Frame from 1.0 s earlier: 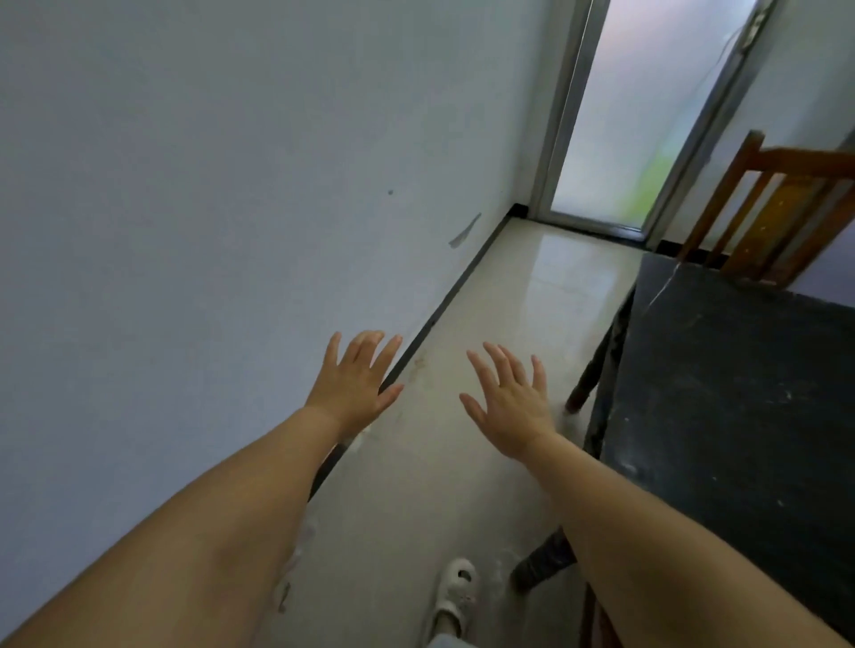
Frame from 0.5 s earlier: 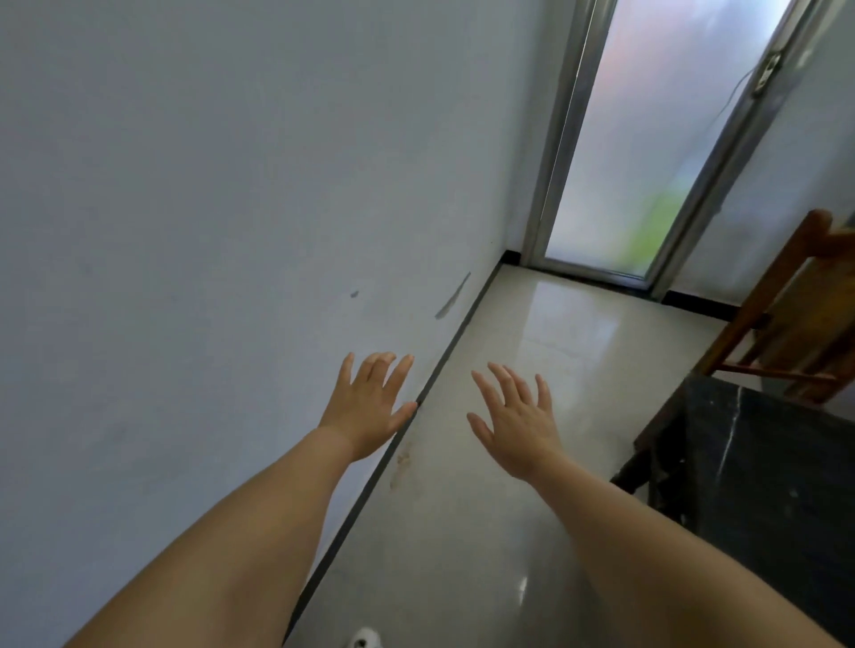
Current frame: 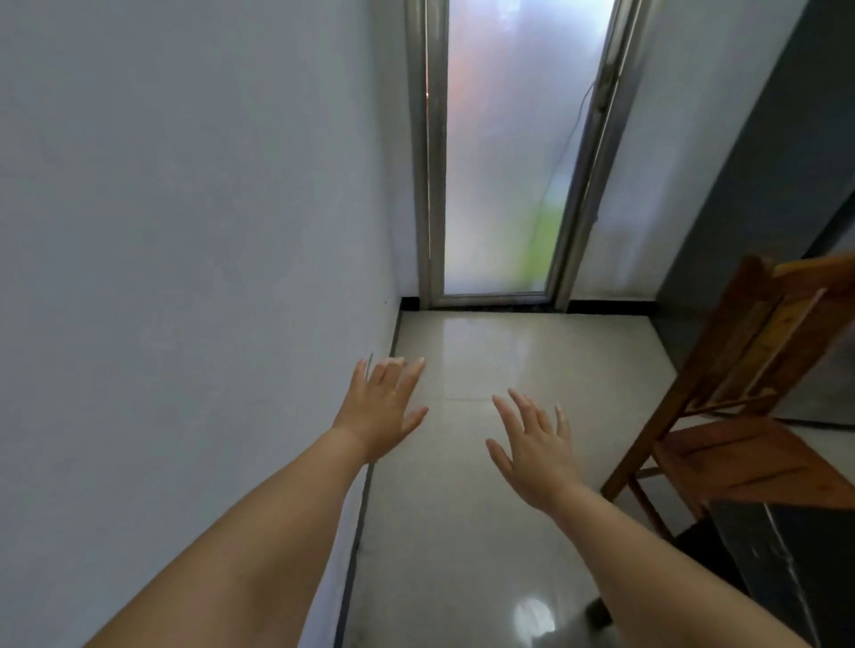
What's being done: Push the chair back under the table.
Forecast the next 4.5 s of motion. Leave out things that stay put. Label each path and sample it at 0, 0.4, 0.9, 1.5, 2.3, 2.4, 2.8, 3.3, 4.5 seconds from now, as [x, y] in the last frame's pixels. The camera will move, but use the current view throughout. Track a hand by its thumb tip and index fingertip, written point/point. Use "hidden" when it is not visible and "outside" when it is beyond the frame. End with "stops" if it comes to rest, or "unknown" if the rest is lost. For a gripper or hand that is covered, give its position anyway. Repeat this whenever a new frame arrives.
wooden slat-back chair: [741, 401] [741, 401] [741, 401] [741, 401] [751, 390] [761, 397] [796, 444] [816, 478] hidden
left hand: [427, 402]/[416, 354] [517, 280]/[516, 250] [603, 207]/[613, 193] [792, 231]/[840, 220] [828, 276]/outside [840, 283]/outside outside outside outside
right hand: [490, 434]/[499, 390] [566, 297]/[574, 273] [644, 233]/[658, 233] [810, 254]/outside [814, 275]/[804, 289] [826, 279]/[815, 295] outside outside outside

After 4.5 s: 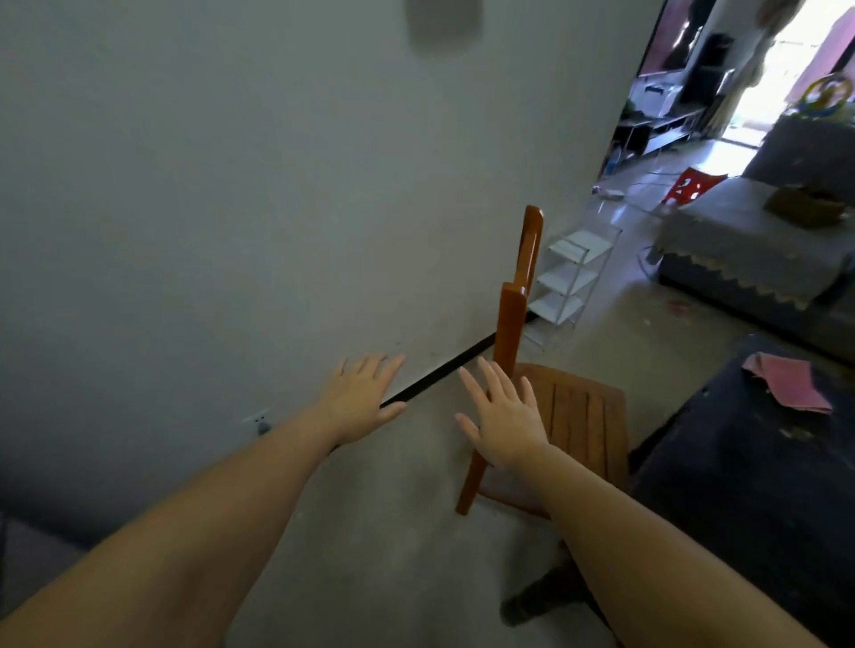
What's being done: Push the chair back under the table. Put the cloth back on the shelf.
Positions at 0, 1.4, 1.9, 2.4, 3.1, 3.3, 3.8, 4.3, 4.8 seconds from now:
wooden slat-back chair: [541, 394] [523, 376] [551, 388] [592, 430] [582, 444] [582, 444] [582, 444] [582, 444] hidden
pink cloth: [788, 382] [788, 382] [788, 382] [788, 382] [788, 382] [788, 382] [784, 392] [835, 321] [730, 220]
left hand: [407, 397]/[402, 349] [523, 268]/[540, 258] [556, 266]/[574, 259] [631, 296]/[661, 297] [738, 272]/[738, 278] [766, 304]/[779, 314] [740, 347]/[783, 358] [793, 283]/[811, 296] [692, 216]/[681, 222]
right hand: [456, 409]/[461, 361] [515, 275]/[520, 282] [544, 265]/[547, 278] [620, 297]/[627, 308] [722, 288]/[733, 314] [771, 317]/[787, 339] [779, 373]/[808, 391] [833, 319]/[849, 315] [735, 223]/[729, 221]

